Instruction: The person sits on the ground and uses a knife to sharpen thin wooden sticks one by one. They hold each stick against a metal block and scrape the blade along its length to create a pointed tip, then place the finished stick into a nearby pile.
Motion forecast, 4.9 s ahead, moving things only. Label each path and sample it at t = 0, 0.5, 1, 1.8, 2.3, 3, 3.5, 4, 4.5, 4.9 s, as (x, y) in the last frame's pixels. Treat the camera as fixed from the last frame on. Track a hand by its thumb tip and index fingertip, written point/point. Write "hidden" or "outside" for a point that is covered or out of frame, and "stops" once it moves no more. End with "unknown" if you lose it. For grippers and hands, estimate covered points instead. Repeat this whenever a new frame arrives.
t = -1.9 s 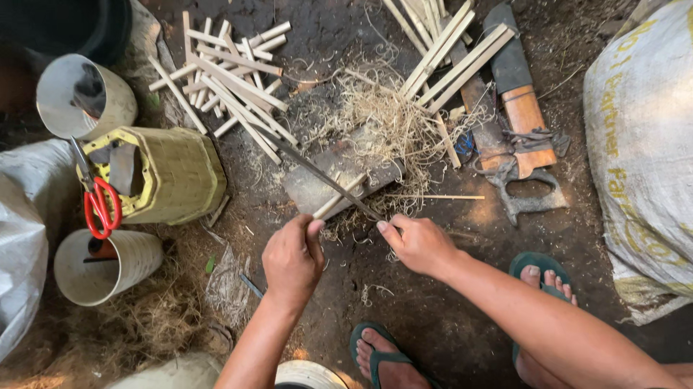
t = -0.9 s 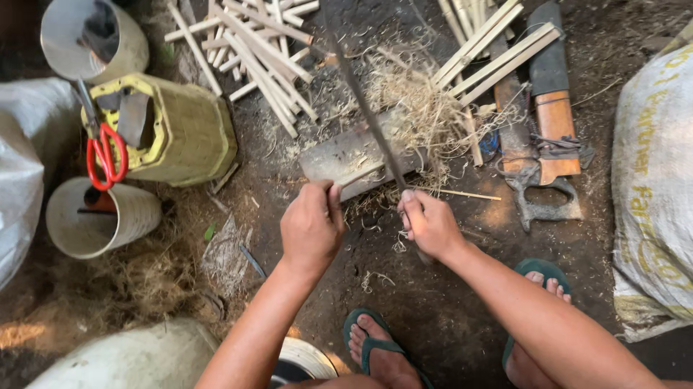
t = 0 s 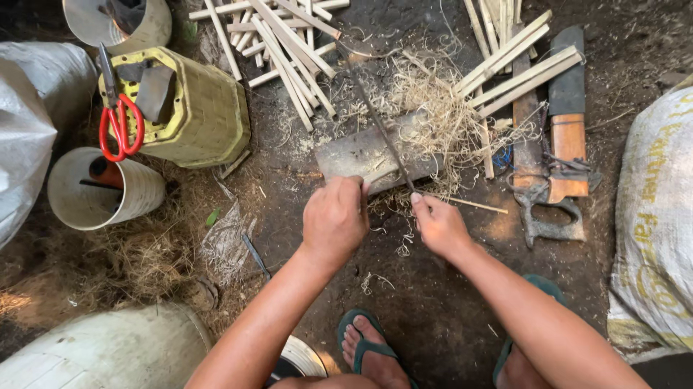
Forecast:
long machete knife with wooden handle: (394, 155) (397, 152) (393, 153) (399, 161) (403, 148) (413, 175) (405, 170) (382, 189) (365, 179) (382, 181)
thin pale wooden stick: (370, 178) (373, 175) (373, 175) (375, 176) (378, 172) (385, 173) (380, 170) stops
left hand: (368, 184)/(357, 182) (371, 183)/(362, 182) (375, 185)/(365, 185) (372, 184)/(364, 183) (366, 182)/(354, 186) (376, 193)/(365, 187) (371, 184)/(358, 190) (361, 181)/(347, 194) (354, 183)/(343, 191) (357, 185)/(347, 192)
right hand: (415, 194)/(416, 213) (420, 192)/(416, 216) (413, 194)/(414, 213) (416, 196)/(415, 212) (426, 191)/(429, 217) (423, 206)/(432, 225) (422, 205)/(427, 225) (410, 213)/(413, 235) (407, 223)/(415, 230) (410, 219)/(416, 233)

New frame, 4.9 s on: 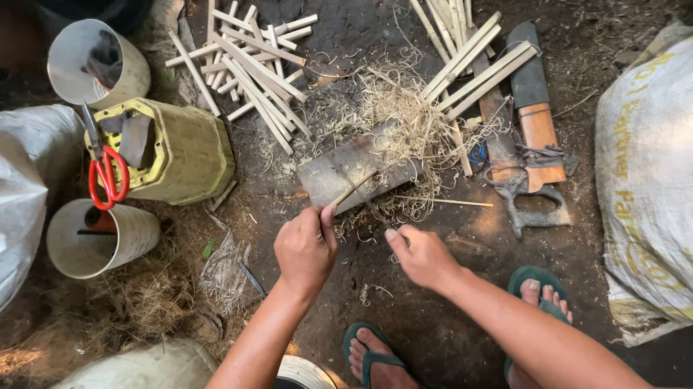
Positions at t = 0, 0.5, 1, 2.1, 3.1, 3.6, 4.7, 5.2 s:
long machete knife with wooden handle: (363, 197) (338, 198) (368, 193) (358, 190) (390, 174) (392, 166) stops
thin pale wooden stick: (349, 191) (351, 191) (352, 192) (354, 194) (356, 197) (314, 168) (383, 213) (423, 155)
left hand: (331, 207)/(322, 215) (334, 214)/(325, 213) (336, 217)/(327, 214) (329, 217)/(319, 216) (342, 227)/(340, 222) (247, 237)/(246, 228) (368, 241)/(375, 242) (369, 238)/(363, 229)
right hand: (394, 231)/(404, 243) (391, 238)/(399, 244) (404, 226)/(412, 235) (393, 229)/(406, 236) (417, 210)/(428, 226) (402, 193)/(424, 179) (365, 222)/(365, 227) (406, 142)/(400, 162)

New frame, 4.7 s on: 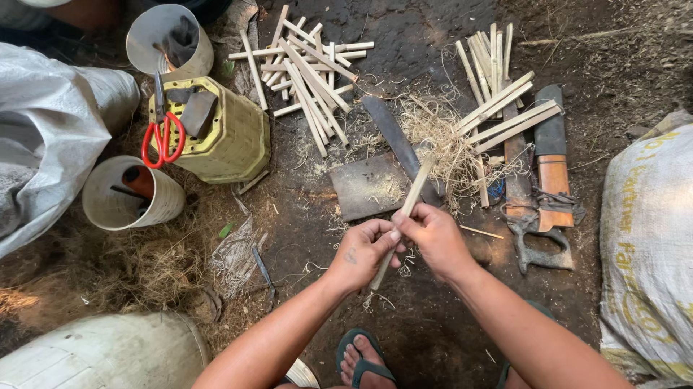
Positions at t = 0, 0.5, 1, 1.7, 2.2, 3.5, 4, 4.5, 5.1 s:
long machete knife with wooden handle: (419, 178) (419, 178) (419, 178) (419, 178) (419, 178) (419, 178) (418, 184) (436, 176) (462, 140)
thin pale wooden stick: (402, 221) (446, 177) (317, 88) (323, 54) stops
thin pale wooden stick: (494, 100) (494, 100) (494, 100) (494, 100) (505, 107) (394, 183) (366, 154) (384, 171) (397, 167)
flat pale wooden strip: (497, 108) (497, 108) (497, 108) (497, 108) (502, 122) (514, 139) stops
left hand: (399, 232)/(403, 235) (402, 229)/(395, 222) (319, 112)/(299, 114) (419, 215)/(407, 194) (441, 226)/(432, 201) (344, 137)/(364, 134) (356, 142)/(363, 135) (384, 171)/(387, 159) (389, 168)/(393, 157)
right hand: (399, 215)/(396, 221) (450, 151)/(439, 170) (530, 199)/(530, 203) (518, 117)/(500, 100) (525, 112)/(521, 115) (440, 206)/(437, 210) (423, 212)/(447, 199) (436, 220)/(437, 230) (448, 202)/(434, 214)

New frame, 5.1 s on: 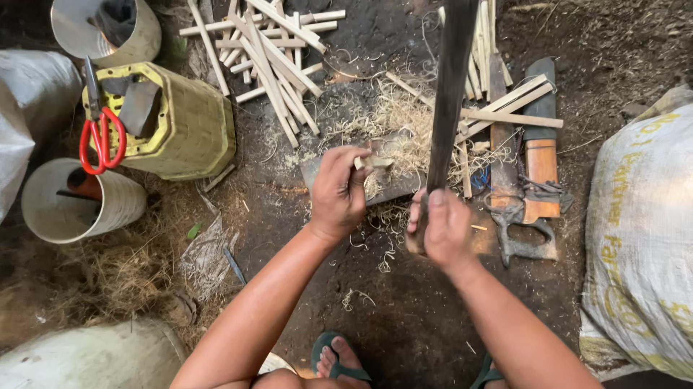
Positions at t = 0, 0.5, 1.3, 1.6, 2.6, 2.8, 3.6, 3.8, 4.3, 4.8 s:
long machete knife with wooden handle: (445, 124) (404, 182) (388, 158) (391, 175) (386, 185) (386, 160) (387, 182) (387, 185) (319, 197) (333, 196)
thin pale wooden stick: (371, 163) (373, 162) (368, 166) (370, 167) (354, 172) (354, 172) (340, 185) (346, 184) (354, 185) (359, 186)
left hand: (362, 165)/(365, 152) (368, 167)/(368, 152) (369, 168)/(368, 152) (373, 171)/(372, 155) (350, 177)/(345, 164) (346, 178)/(341, 167) (322, 194)/(320, 178) (323, 204)/(321, 192) (332, 214)/(329, 208) (337, 217)/(329, 203)
right hand: (431, 197)/(416, 209) (413, 210)/(403, 233) (404, 207)/(405, 225) (401, 211)/(401, 227) (393, 213)/(393, 228) (394, 212)/(393, 227) (397, 221)/(403, 232) (396, 222)/(400, 233) (372, 242)/(381, 251) (378, 241)/(389, 252)

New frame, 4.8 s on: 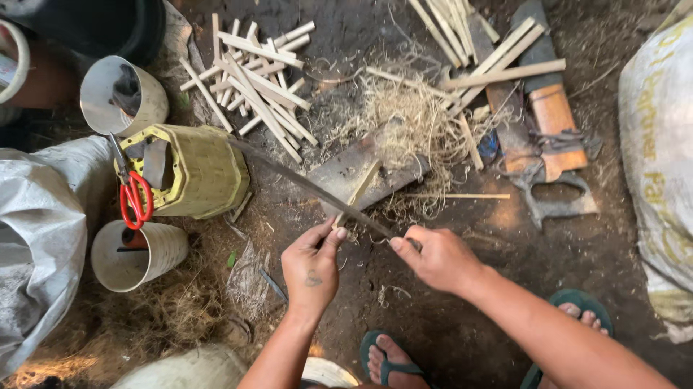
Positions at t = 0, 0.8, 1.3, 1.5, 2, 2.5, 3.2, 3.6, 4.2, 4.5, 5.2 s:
long machete knife with wooden handle: (341, 206) (358, 192) (344, 207) (400, 181) (397, 179) (364, 191) (393, 176) (323, 212) (352, 205) (340, 217) (360, 223)
left hand: (341, 229)/(333, 216) (332, 229)/(328, 223) (338, 226)/(333, 213) (341, 227)/(334, 211) (339, 224)/(333, 208) (336, 226)/(331, 211) (333, 227)/(328, 217) (332, 231)/(332, 219) (331, 230)/(337, 218) (331, 232)/(338, 216) (325, 227)/(328, 212)
right hand: (390, 244)/(407, 253) (396, 237)/(415, 248) (404, 243)/(418, 250) (421, 208)/(437, 224) (420, 209)/(435, 228) (396, 229)/(412, 245) (415, 203)/(433, 220) (388, 252)/(404, 262) (404, 233)/(422, 245) (405, 235)/(417, 246) (403, 245)/(410, 253)

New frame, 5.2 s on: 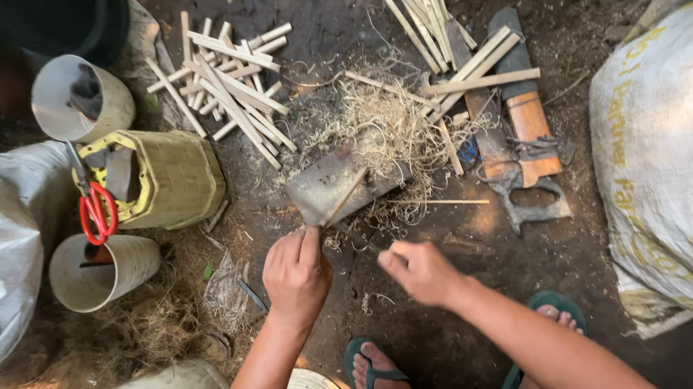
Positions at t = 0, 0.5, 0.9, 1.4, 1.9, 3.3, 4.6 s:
long machete knife with wooden handle: (344, 234) (324, 225) (364, 206) (373, 196) (376, 198) (361, 208) (320, 220)
thin pale wooden stick: (344, 198) (342, 202) (340, 210) (331, 207) (329, 209) (335, 206) (331, 201)
left hand: (308, 241)/(310, 227) (316, 242)/(315, 229) (322, 239)/(317, 231) (320, 236)/(313, 233) (310, 235)/(309, 232) (308, 235)/(314, 233) (304, 236)/(307, 247)
right hand: (388, 255)/(395, 261) (389, 259)/(405, 267) (391, 236)/(405, 256) (399, 223)/(415, 246) (402, 224)/(420, 243) (384, 232)/(396, 240) (373, 249)/(388, 260)

